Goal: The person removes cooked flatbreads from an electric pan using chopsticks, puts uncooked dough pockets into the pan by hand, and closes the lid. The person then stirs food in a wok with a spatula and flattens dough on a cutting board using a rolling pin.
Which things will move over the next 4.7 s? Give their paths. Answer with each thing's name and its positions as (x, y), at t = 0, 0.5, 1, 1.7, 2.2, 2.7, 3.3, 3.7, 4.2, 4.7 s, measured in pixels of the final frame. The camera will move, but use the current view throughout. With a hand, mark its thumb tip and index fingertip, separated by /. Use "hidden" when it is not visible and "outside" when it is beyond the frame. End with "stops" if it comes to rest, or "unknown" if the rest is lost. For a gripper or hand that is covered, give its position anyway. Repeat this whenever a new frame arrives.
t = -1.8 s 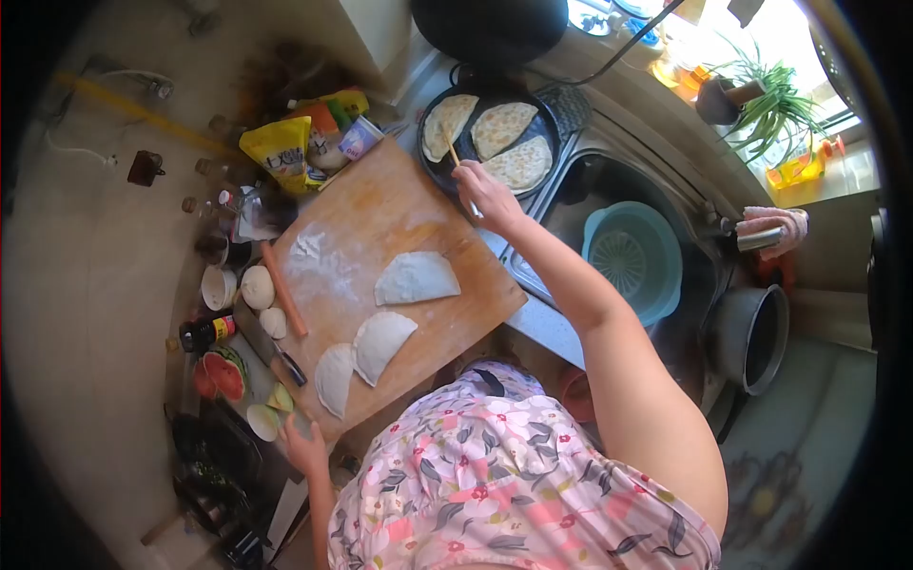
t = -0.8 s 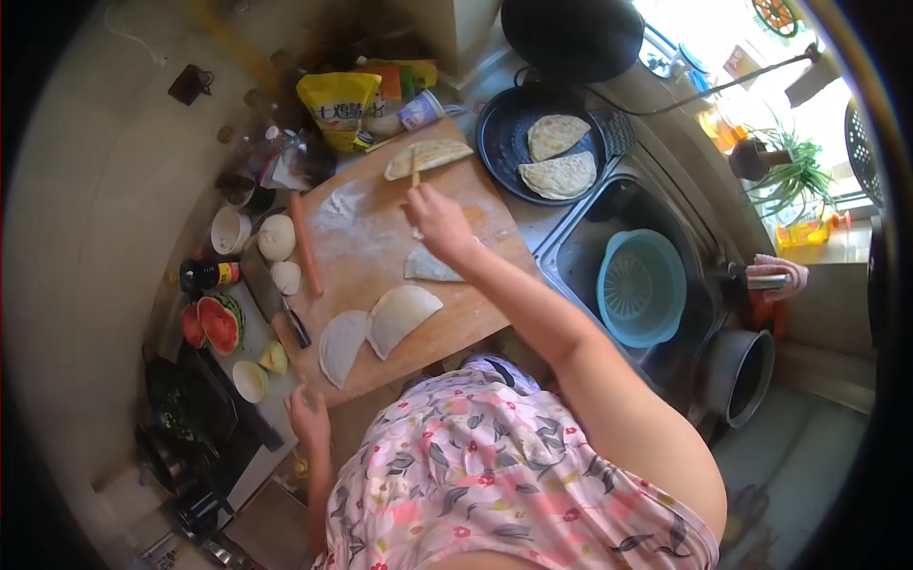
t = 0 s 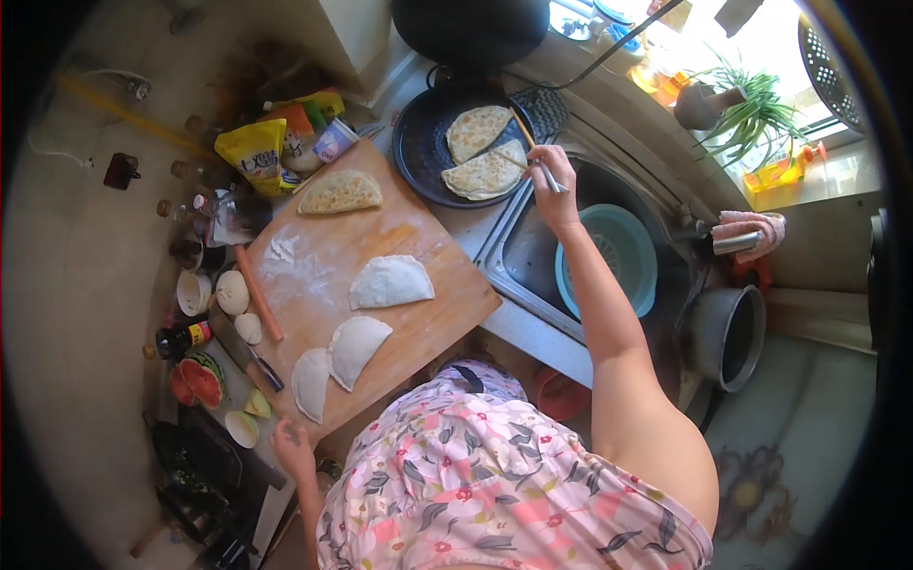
wooden chopsticks: (528, 154) (477, 149) (475, 124) (362, 229) (400, 251) (488, 208) (477, 193) (483, 150) (353, 229) (318, 309)
browned half-moon flatbread: (476, 130) (476, 117) (487, 110) (372, 204) (369, 220) stops
browned half-moon flatbread: (485, 172) (485, 172) (485, 172) (485, 172) (485, 172) (485, 172) (488, 141) (472, 125) (342, 191) (338, 198)
left hand: (302, 433)/(285, 422) (307, 435)/(288, 424) (309, 439)/(290, 428) (305, 441)/(288, 432) (307, 430)/(289, 419) (314, 413)/(297, 401) (315, 420)/(298, 409) (317, 424)/(300, 413) stops
right hand: (536, 166)/(530, 158) (479, 179)/(475, 157) (466, 136)/(472, 133) (375, 270)/(374, 254) (418, 259)/(409, 254) (492, 225)/(490, 208) (475, 225)/(474, 204) (479, 170)/(485, 165) (366, 263)/(366, 254) (344, 337)/(335, 329)

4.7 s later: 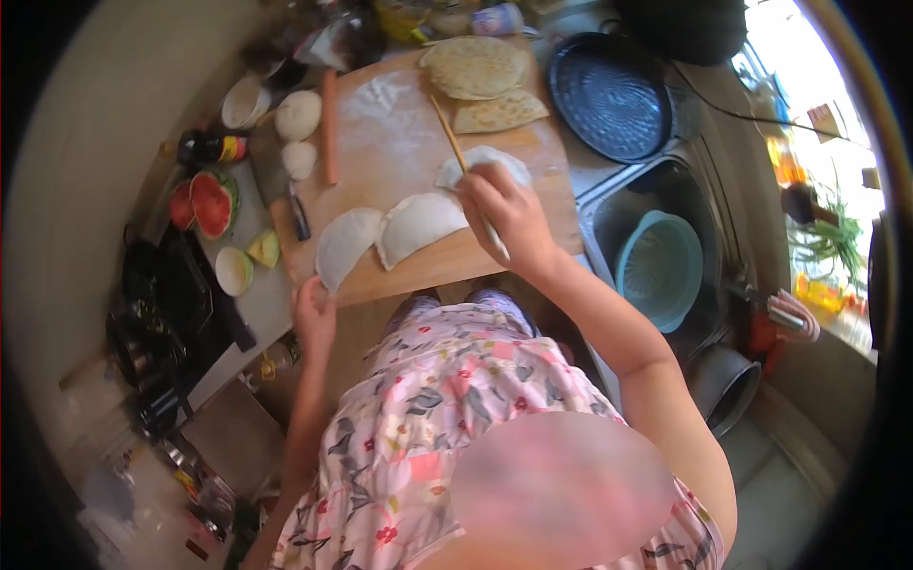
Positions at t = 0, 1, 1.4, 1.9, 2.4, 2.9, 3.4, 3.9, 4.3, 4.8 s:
wooden chopsticks: (461, 160) (284, 247) (302, 251) stops
white half-moon dough pocket: (485, 162) (485, 162) (487, 176) (486, 176) (571, 177) (606, 60) (601, 60) (599, 62) (599, 63) (607, 60)
left hand: (332, 295)/(319, 280) (300, 272)/(280, 252) (347, 238)/(330, 211) (470, 182)/(451, 175) (502, 208)/(496, 176) (385, 249)/(371, 225) (394, 255)/(384, 232) (385, 268)/(374, 245) (390, 268)/(381, 246) (392, 267)/(383, 247)
right hand: (467, 206)/(463, 192) (446, 232)/(435, 195) (513, 184)/(544, 178) (489, 214)/(520, 175) (589, 168)/(578, 159) (622, 92)/(615, 59) (588, 61)/(606, 53) (599, 59)/(616, 50) (597, 51)/(617, 48) (608, 88)/(603, 73)

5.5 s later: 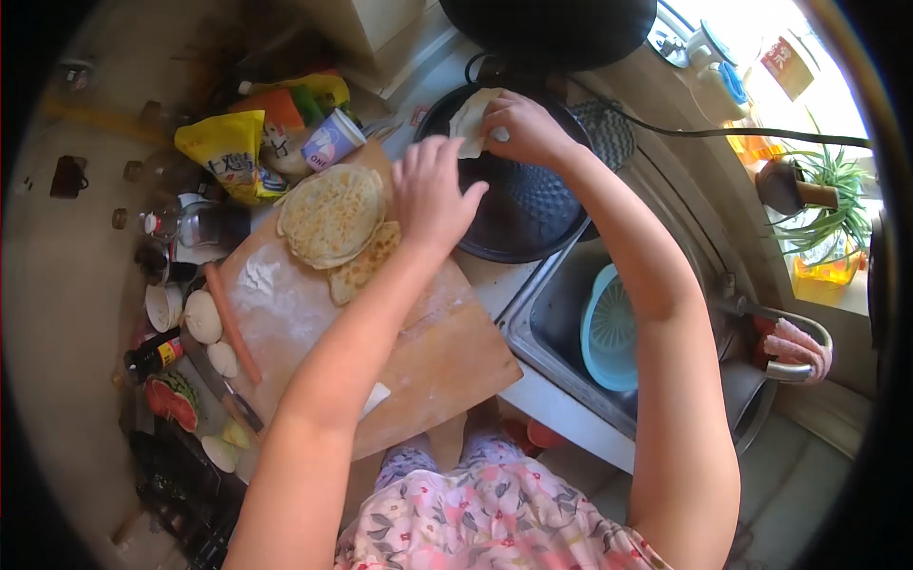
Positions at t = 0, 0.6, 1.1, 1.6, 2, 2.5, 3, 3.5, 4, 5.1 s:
white half-moon dough pocket: (475, 118) (484, 114) (458, 135) (455, 141) (472, 135) stops
white half-moon dough pocket: (375, 398) (375, 398) (375, 398) (375, 398) (350, 400) (379, 405) (396, 397) (526, 262) (543, 191) (505, 229)
left hand: (476, 183)/(461, 152) (454, 139)/(455, 133) (449, 243)/(457, 224) (344, 443)/(347, 433) (330, 417)/(309, 392) (371, 425)/(358, 407) (385, 414)/(366, 383) (517, 301)/(513, 258) (533, 211)/(529, 188) (411, 417)/(404, 394)
right hand: (491, 143)/(486, 133) (492, 139)/(487, 129) (453, 137)/(482, 102) (435, 140)/(457, 101) (395, 345)/(381, 328) (388, 430)/(386, 415) (408, 422)/(384, 391) (559, 266)/(549, 240) (617, 186)/(581, 171) (516, 227)/(502, 209)

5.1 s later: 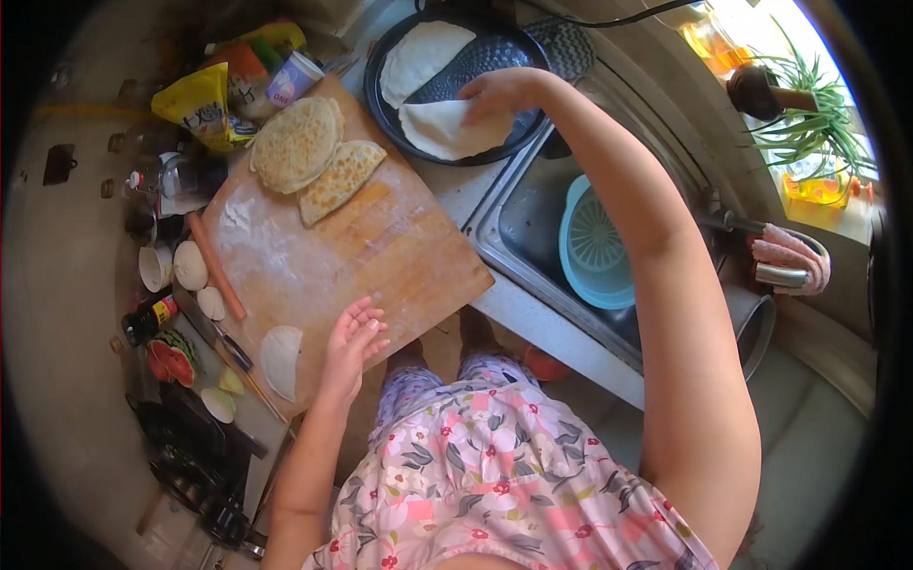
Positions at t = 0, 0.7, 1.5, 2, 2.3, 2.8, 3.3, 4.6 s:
white half-moon dough pocket: (281, 359) (281, 359) (273, 360) (294, 357) (313, 292) (479, 54) (481, 55) (486, 61)
left hand: (373, 321)/(369, 301) (357, 344)/(352, 323) (286, 371)/(279, 366) (293, 378)/(286, 363) (308, 383)/(281, 355) (304, 376)/(275, 353) (320, 370)/(287, 344) (335, 361)/(306, 331)
right hand: (461, 124)/(451, 112) (438, 143)/(437, 105) (268, 344)/(262, 324) (285, 353)/(286, 364) (309, 292)/(302, 278) (486, 38)/(476, 35) (467, 56)/(473, 46) (426, 113)/(437, 81)

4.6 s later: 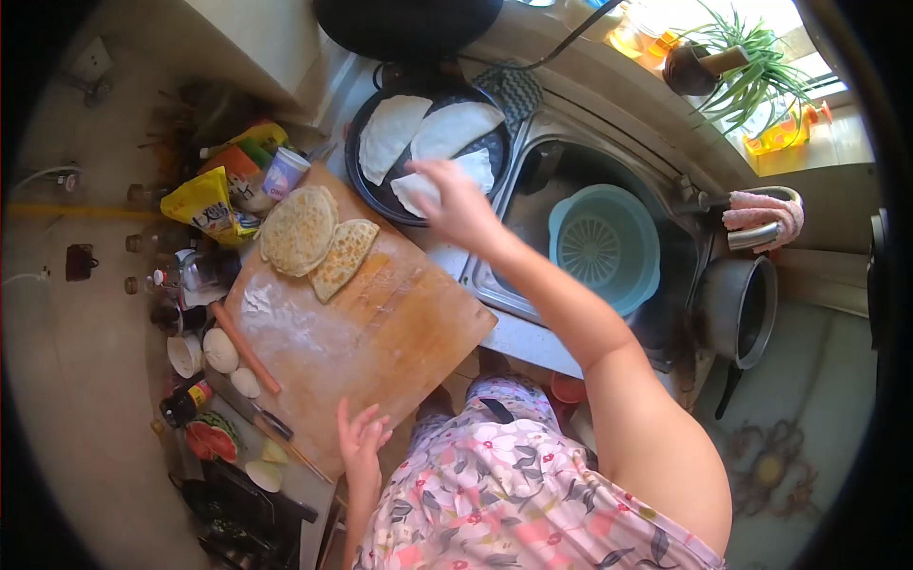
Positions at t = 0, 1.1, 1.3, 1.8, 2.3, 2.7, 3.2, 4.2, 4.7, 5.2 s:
white half-moon dough pocket: (445, 184) (431, 192) (438, 189) (442, 188) (426, 193) (448, 189) (430, 193) stops
white half-moon dough pocket: (454, 128) (454, 128) (454, 128) (454, 128) (454, 128) (454, 128) (462, 121) (451, 132) (432, 135) (432, 135)
round black electric pan lid: (407, 23) (407, 23) (407, 23) (407, 23) (407, 23) (407, 23) (407, 23) (407, 23) (407, 23) (404, 0)
left hand: (376, 424)/(345, 402) (402, 256)/(395, 238) (413, 198)/(404, 173) (429, 202)/(415, 181) (412, 204)/(408, 189) (424, 183)/(417, 165) (440, 151)/(444, 123) (341, 363)/(325, 329) (326, 419)/(303, 391) (331, 460)/(308, 440)
right hand: (412, 195)/(414, 165) (456, 178)/(454, 163) (466, 179)/(465, 165) (468, 171)/(467, 163) (447, 189)/(445, 183) (481, 150)/(476, 137) (447, 142)/(454, 125) (431, 156)/(427, 132) (367, 10)/outside outside

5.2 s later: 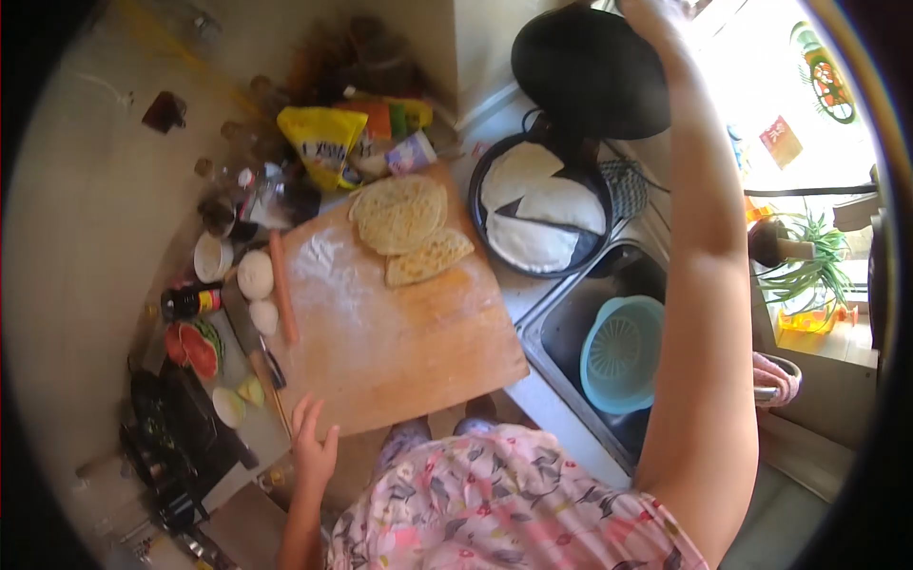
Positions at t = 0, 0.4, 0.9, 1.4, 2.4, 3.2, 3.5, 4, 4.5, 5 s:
browned half-moon flatbread: (429, 258) (429, 258) (429, 258) (429, 258) (429, 258) (429, 258) (429, 258) (428, 294) (441, 312) (441, 312)
browned half-moon flatbread: (401, 218) (401, 218) (401, 218) (401, 218) (401, 218) (401, 218) (401, 218) (401, 218) (407, 239) (422, 265)
round black electric pan lid: (591, 73) (542, 199) (534, 212) stops
left hand: (333, 431)/(321, 403) (365, 416)/(361, 388) (334, 425)/(312, 403) (280, 424)/(252, 413) (285, 406)/(256, 392) (391, 386)/(377, 348) (368, 319)/(335, 285) (411, 317)/(388, 288) (383, 254)/(376, 230) (369, 220)/(361, 192)
right hand: (628, 3)/(634, 1) (534, 281)/(539, 273) (294, 551)/(247, 511) (252, 499)/(241, 475) (257, 495)/(259, 474) (440, 392)/(435, 356) (436, 304)/(439, 270) (446, 281)/(452, 254) (430, 221)/(426, 204) (429, 208)/(428, 188)

